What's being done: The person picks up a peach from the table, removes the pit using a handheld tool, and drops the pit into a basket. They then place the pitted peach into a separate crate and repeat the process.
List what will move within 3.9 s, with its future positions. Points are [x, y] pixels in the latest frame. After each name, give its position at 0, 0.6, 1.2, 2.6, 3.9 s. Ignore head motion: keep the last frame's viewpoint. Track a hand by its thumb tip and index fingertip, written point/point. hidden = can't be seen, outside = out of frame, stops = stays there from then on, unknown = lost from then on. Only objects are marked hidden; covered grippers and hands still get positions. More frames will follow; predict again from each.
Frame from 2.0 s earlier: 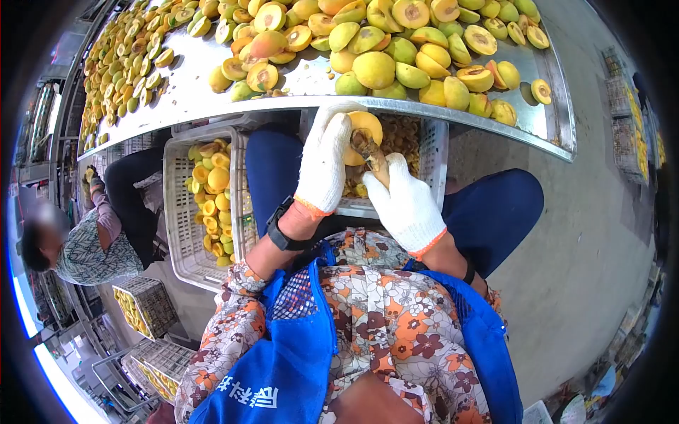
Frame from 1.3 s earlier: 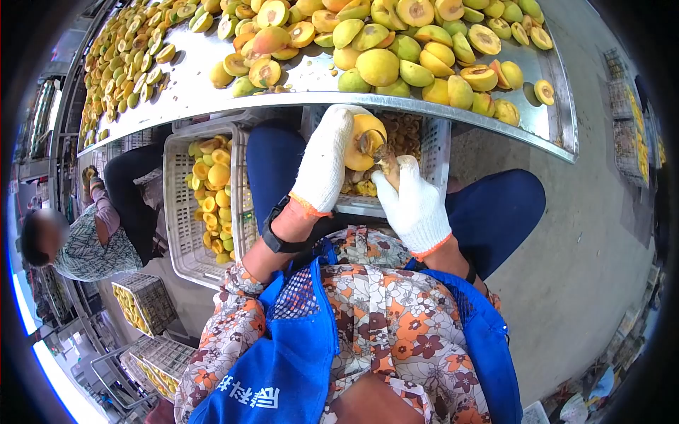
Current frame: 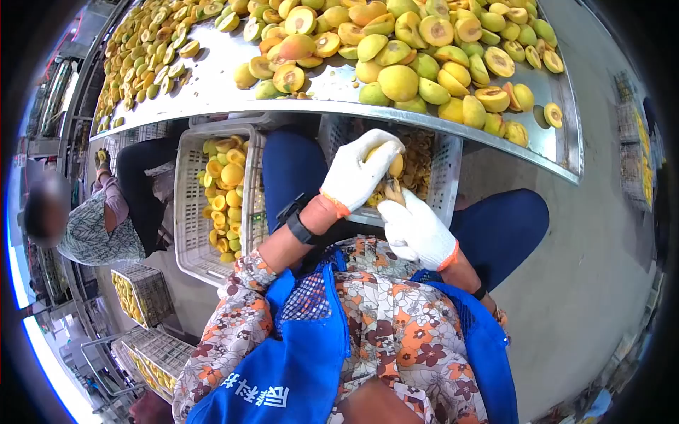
wooden-handled pitting tool: [394, 192] [361, 191] [385, 195] [380, 162] [375, 195]
yellow peach half: [388, 161] [362, 166] hidden hidden hidden
red-blushed peach half: [296, 47] [296, 47] [296, 47] [364, 137] [369, 166]
left hand: [390, 152]/[398, 149] [349, 150]/[372, 145] [236, 124]/[226, 116] [356, 118]/[375, 113] [356, 145]/[376, 142]
right hand: [387, 204]/[381, 204] [363, 211]/[367, 223] [383, 215]/[384, 216] [371, 184]/[388, 173] [371, 221]/[368, 221]

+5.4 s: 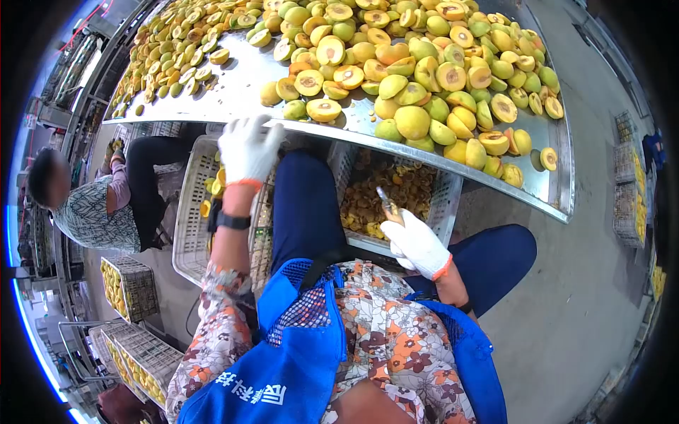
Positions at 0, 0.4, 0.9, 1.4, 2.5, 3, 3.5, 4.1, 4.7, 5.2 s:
wooden-handled pitting tool: [390, 209] [399, 203] [381, 189] [379, 195] [384, 199] [384, 206] [374, 204] [368, 193] [380, 209] [381, 216]
large yellow peach half: [324, 109] [325, 100] [359, 162] [366, 180] [382, 172] [377, 185] [381, 183] [380, 172] [279, 167] hidden
left hand: [282, 128]/[268, 122] [336, 119]/[322, 90] [345, 165]/[358, 130] [345, 149]/[377, 157] [381, 159]/[391, 159] [380, 168]/[394, 169] [371, 167]/[384, 164] [365, 153]/[377, 150] [270, 144]/[288, 149] [303, 93]/[286, 79]
right hand: [386, 225]/[389, 229] [390, 221]/[396, 223] [373, 209]/[391, 195] [371, 217]/[389, 206] [376, 214]/[375, 214] [379, 222]/[377, 233] [381, 218]/[372, 236] [372, 206]/[365, 224] [375, 231]/[377, 235] [374, 234]/[382, 233]

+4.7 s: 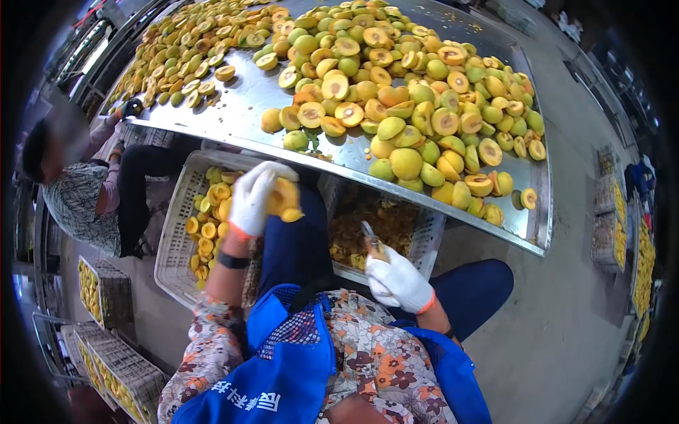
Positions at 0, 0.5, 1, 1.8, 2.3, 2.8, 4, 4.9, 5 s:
wooden-handled pitting tool: [373, 244] [371, 249] [374, 236] [365, 229] [365, 244] [360, 252] [371, 240] [366, 224] [368, 226]
yellow peach half: [311, 114] [311, 114] [299, 122] [358, 204] [362, 216] [367, 231] hidden hidden hidden
yellow-green peach half: [291, 118] [291, 118] [291, 118] [291, 118] [291, 118] [291, 118] [318, 112] [360, 201] [363, 202]
left hand: [276, 174]/[292, 180] [305, 125]/[290, 108] [291, 130]/[289, 114] [346, 188]/[364, 188] [364, 197]/[370, 217] [375, 213]/[374, 235] [321, 122]/[312, 106] [354, 186]/[364, 184] [358, 188]/[366, 187]
right hand: [368, 264]/[369, 268] [364, 266]/[371, 266] [364, 254]/[374, 255] [355, 244]/[372, 231] [354, 256]/[351, 251] [356, 265]/[354, 274] [365, 258]/[372, 256] [357, 242]/[372, 232] [358, 243]/[371, 232]

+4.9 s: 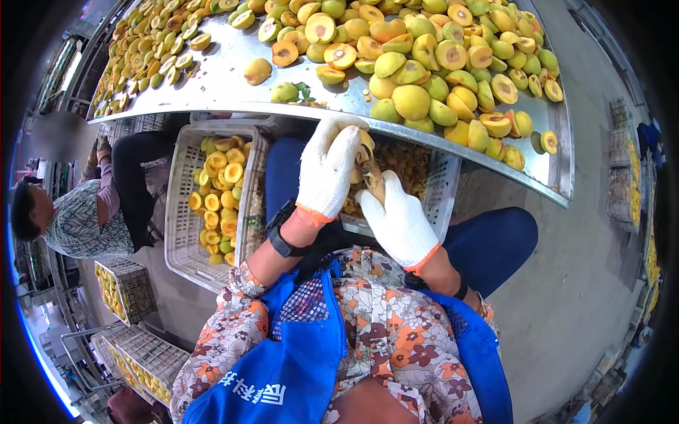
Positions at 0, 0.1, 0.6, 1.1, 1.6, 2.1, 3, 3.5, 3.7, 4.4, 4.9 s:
wooden-handled pitting tool: [371, 175] [374, 177] [383, 186] [377, 197] [374, 200] [365, 192] [401, 184] [390, 188] [367, 195] [372, 180] [365, 151]
yellow-green peach half: [361, 148] [364, 149] [379, 156] [375, 168] [367, 174] [362, 166] [189, 174] hidden hidden hidden hidden
green-skinned peach half: [284, 93] [284, 93] [284, 93] [284, 93] [284, 93] [284, 93] [284, 93] [284, 93] [284, 93] [274, 73] [344, 133]
left hand: [352, 132]/[363, 128] [357, 133]/[367, 131] [369, 144]/[377, 137] [365, 157]/[374, 150] [369, 157]/[372, 157] [352, 149]/[366, 148] [176, 164]/[193, 154] [217, 125]/[203, 116] [285, 89]/[272, 81] [261, 67]/[277, 66] [304, 114]/[334, 104]
right hand: [363, 196]/[379, 182] [365, 198]/[378, 183] [373, 208]/[364, 200] [372, 216]/[370, 225] [371, 216]/[370, 230] [370, 211]/[366, 227] [401, 204]/[398, 216] [389, 209]/[389, 214] [364, 218]/[371, 219] [363, 206]/[370, 204] [351, 177]/[371, 161]

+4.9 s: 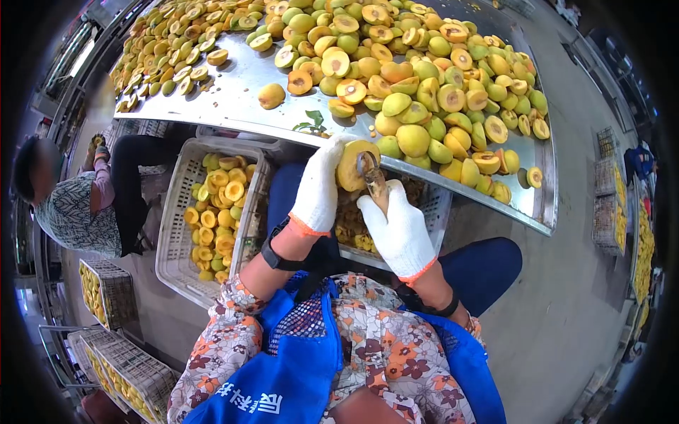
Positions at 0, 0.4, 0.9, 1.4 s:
wooden-handled pitting tool: [375, 182] [370, 200] [378, 209] [372, 227]
green-skinned peach half: [358, 164] [358, 176] [372, 182] hidden
left hand: [325, 143]/[350, 137] [345, 171]/[352, 148] [376, 166]/[374, 163] [371, 172]/[371, 173]
right hand: [361, 204]/[379, 191] [360, 217]/[368, 208] [369, 220]/[367, 223] [376, 223]/[367, 240]

